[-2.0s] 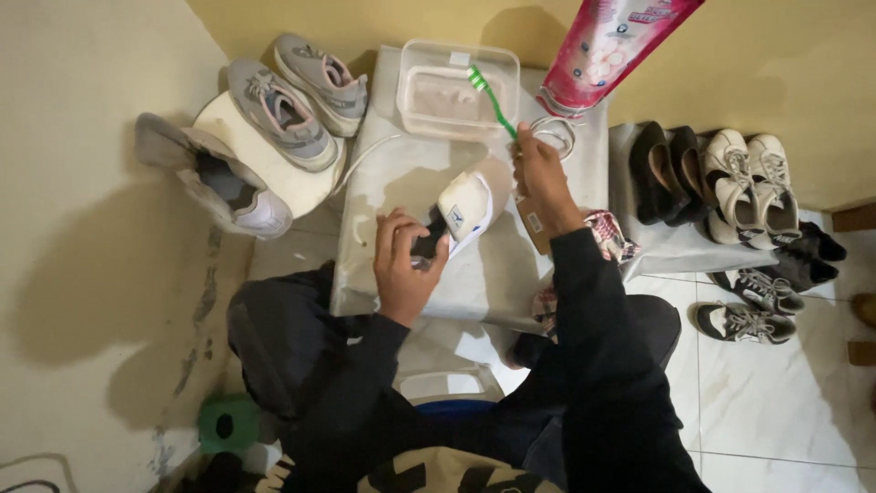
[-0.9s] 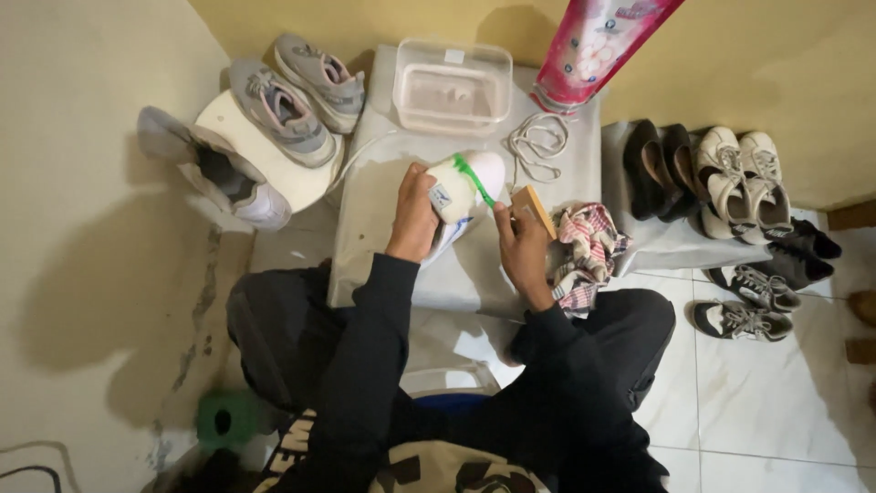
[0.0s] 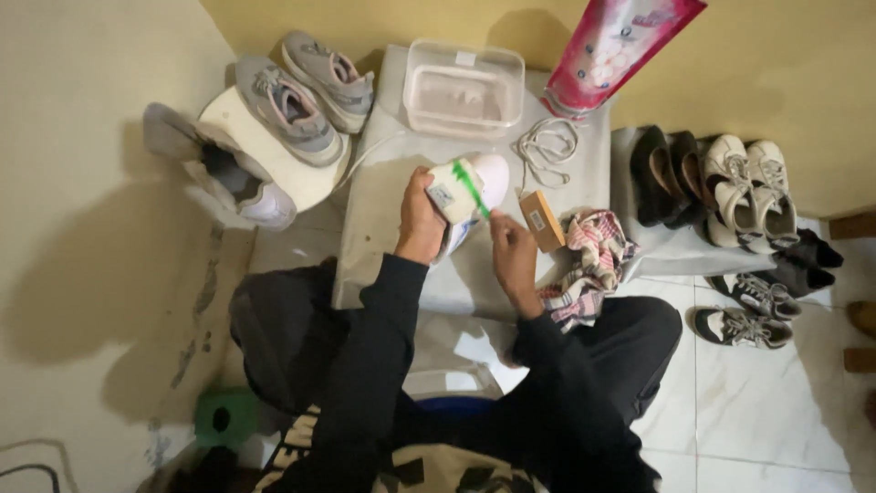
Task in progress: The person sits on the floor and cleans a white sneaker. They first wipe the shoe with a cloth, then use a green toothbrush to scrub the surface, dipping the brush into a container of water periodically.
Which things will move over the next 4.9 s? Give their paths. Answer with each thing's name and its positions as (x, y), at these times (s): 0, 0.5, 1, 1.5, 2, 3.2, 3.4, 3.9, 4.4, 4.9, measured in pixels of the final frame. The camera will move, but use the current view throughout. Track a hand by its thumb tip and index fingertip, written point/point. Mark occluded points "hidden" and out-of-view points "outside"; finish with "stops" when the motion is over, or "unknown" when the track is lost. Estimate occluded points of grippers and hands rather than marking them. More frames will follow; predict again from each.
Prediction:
green toothbrush: (480, 201) (476, 196) (472, 203) (484, 195) (482, 193) (470, 208) (484, 198) (487, 192) (480, 200) (461, 225)
right hand: (497, 215)/(494, 238) (494, 204)/(493, 222) (481, 210)/(481, 232) (493, 202)/(488, 225) (493, 201)/(486, 221) (478, 212)/(473, 230) (497, 205)/(493, 220) (497, 198)/(489, 214) (490, 203)/(483, 222) (473, 231)/(471, 255)

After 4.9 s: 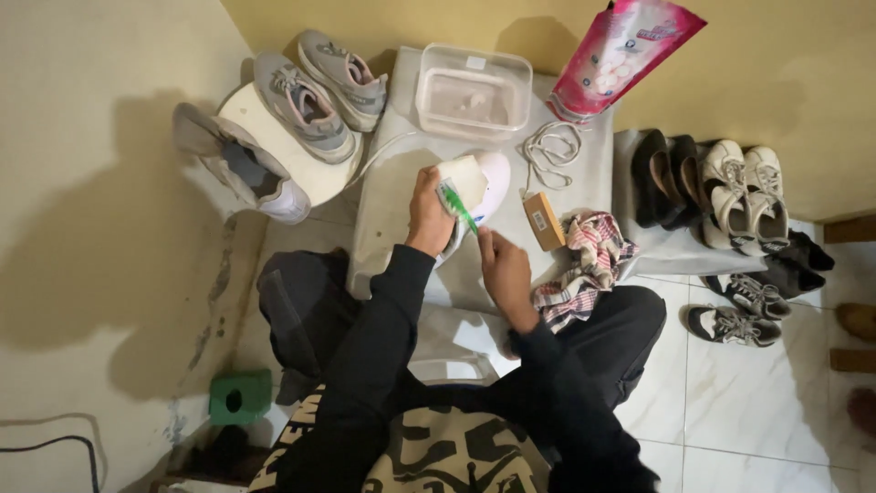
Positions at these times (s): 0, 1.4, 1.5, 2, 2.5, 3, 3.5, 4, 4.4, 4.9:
green toothbrush: (471, 223) (471, 225) (469, 208) (470, 217) (492, 208) stops
right hand: (482, 229)/(479, 251) (484, 231)/(479, 248) (477, 216)/(474, 231) (481, 224)/(476, 236) (503, 220)/(495, 237) stops

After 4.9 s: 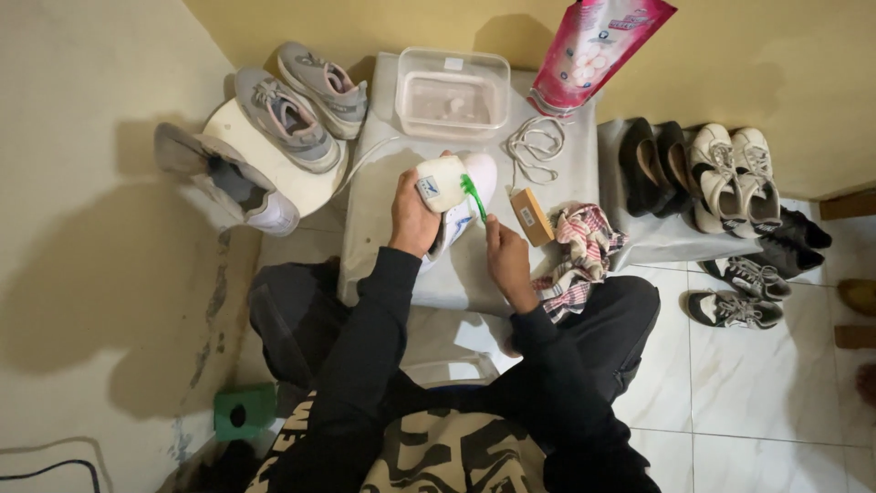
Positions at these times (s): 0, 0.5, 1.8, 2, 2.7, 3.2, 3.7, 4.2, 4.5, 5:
green toothbrush: (480, 208) (479, 201) (470, 194) (471, 193) (468, 222) (464, 212) (473, 194) (478, 187) (462, 217) (464, 218)
left hand: (416, 160)/(420, 168) (417, 160)/(419, 169) (416, 162)/(418, 169) (415, 162)/(419, 168) (414, 159)/(418, 165) (417, 159)/(420, 164) (419, 168)/(421, 147) (423, 172)/(425, 156) stops
right hand: (491, 217)/(484, 243) (488, 209)/(483, 233) (479, 204)/(476, 224) (483, 203)/(476, 222) (479, 228)/(478, 257) (473, 217)/(474, 246) (483, 203)/(480, 224) (486, 197)/(482, 225) (474, 222)/(474, 249) (477, 225)/(481, 252)

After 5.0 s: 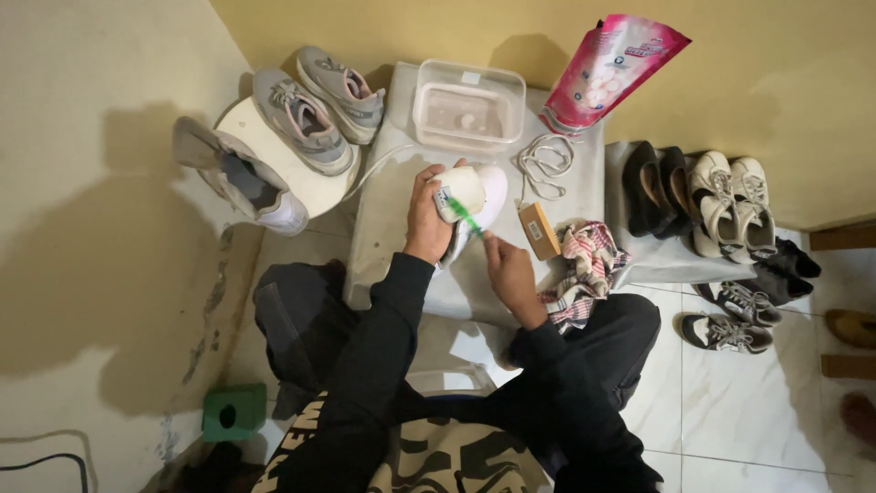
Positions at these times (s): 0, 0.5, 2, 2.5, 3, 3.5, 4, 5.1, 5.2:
green toothbrush: (475, 227) (497, 228) (482, 225) (474, 222) (469, 220) (465, 197) (468, 203) (489, 222) (503, 212)
left hand: (441, 182)/(440, 169) (441, 180)/(441, 168) (441, 181)/(442, 166) (440, 181)/(437, 160) (435, 183)/(434, 157) (446, 188)/(430, 159) (460, 192)/(437, 160) (455, 188)/(433, 157) (453, 191)/(437, 153)
right hand: (488, 234)/(489, 261) (509, 237)/(502, 268) (494, 233)/(488, 265) (486, 229)/(479, 259) (479, 225)/(478, 258) (474, 203)/(475, 239) (476, 207)/(478, 237) (498, 229)/(496, 253) (512, 220)/(510, 251)

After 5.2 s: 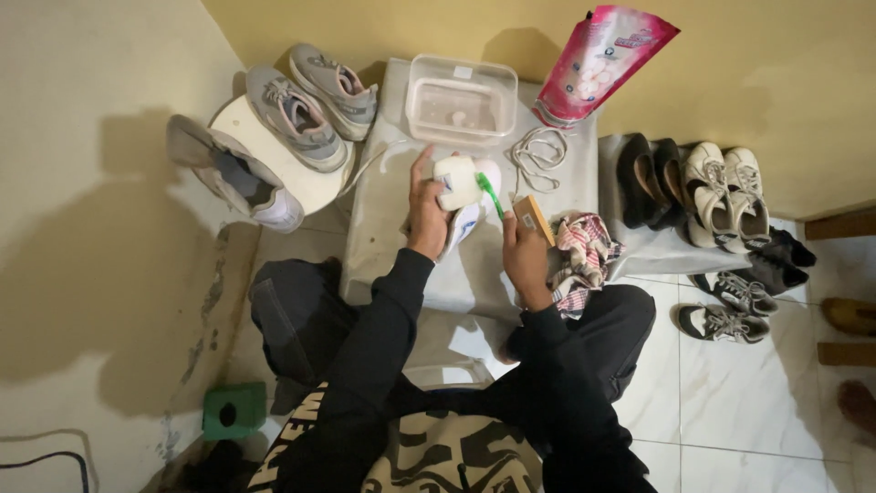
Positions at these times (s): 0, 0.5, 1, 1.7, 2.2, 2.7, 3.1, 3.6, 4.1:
green toothbrush: (497, 205) (511, 214) (494, 208) (500, 188) (496, 209) (492, 215) (486, 198) (485, 197) (500, 186)
left hand: (447, 185)/(430, 147) (484, 180)/(486, 132) (479, 147)/(474, 155) (473, 150)/(475, 159) (467, 152)/(466, 159) (464, 153)/(463, 160) (464, 160)/(464, 165) stops
right hand: (507, 214)/(505, 244) (519, 212)/(510, 246) (505, 217)/(509, 240) (511, 192)/(510, 217) (507, 219)/(503, 245) (504, 225)/(497, 255) (494, 206)/(493, 236) (494, 201)/(492, 229) (510, 193)/(510, 221)

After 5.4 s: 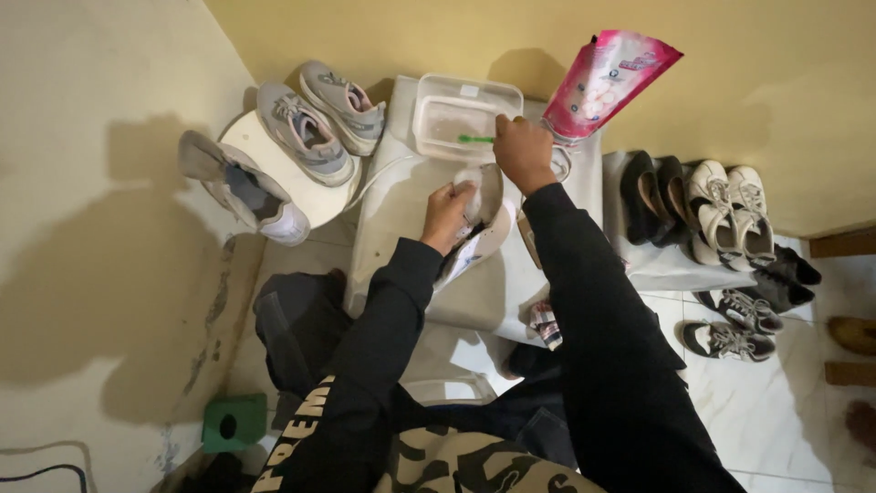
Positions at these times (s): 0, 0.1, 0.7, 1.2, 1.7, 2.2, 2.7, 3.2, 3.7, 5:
green toothbrush: (490, 140) (494, 137) (511, 144) (515, 158) (515, 169) (503, 214) (503, 227) (507, 231) stops
left hand: (473, 188)/(473, 191) (484, 189)/(478, 189) (500, 193)/(485, 186) (498, 190)/(481, 195) (483, 189)/(474, 195) (485, 181)/(479, 183) (494, 187)/(489, 192) (491, 179)/(487, 187) (477, 180)/(478, 194) (486, 182)/(488, 196)
right hand: (503, 136)/(505, 134) (502, 139)/(509, 136) (523, 151)/(531, 154) (529, 166)/(533, 172) (526, 181)/(515, 195) (509, 228)/(510, 242) (513, 233)/(514, 248) (518, 244)/(517, 253) (517, 249)/(518, 241) (519, 248)/(518, 255)

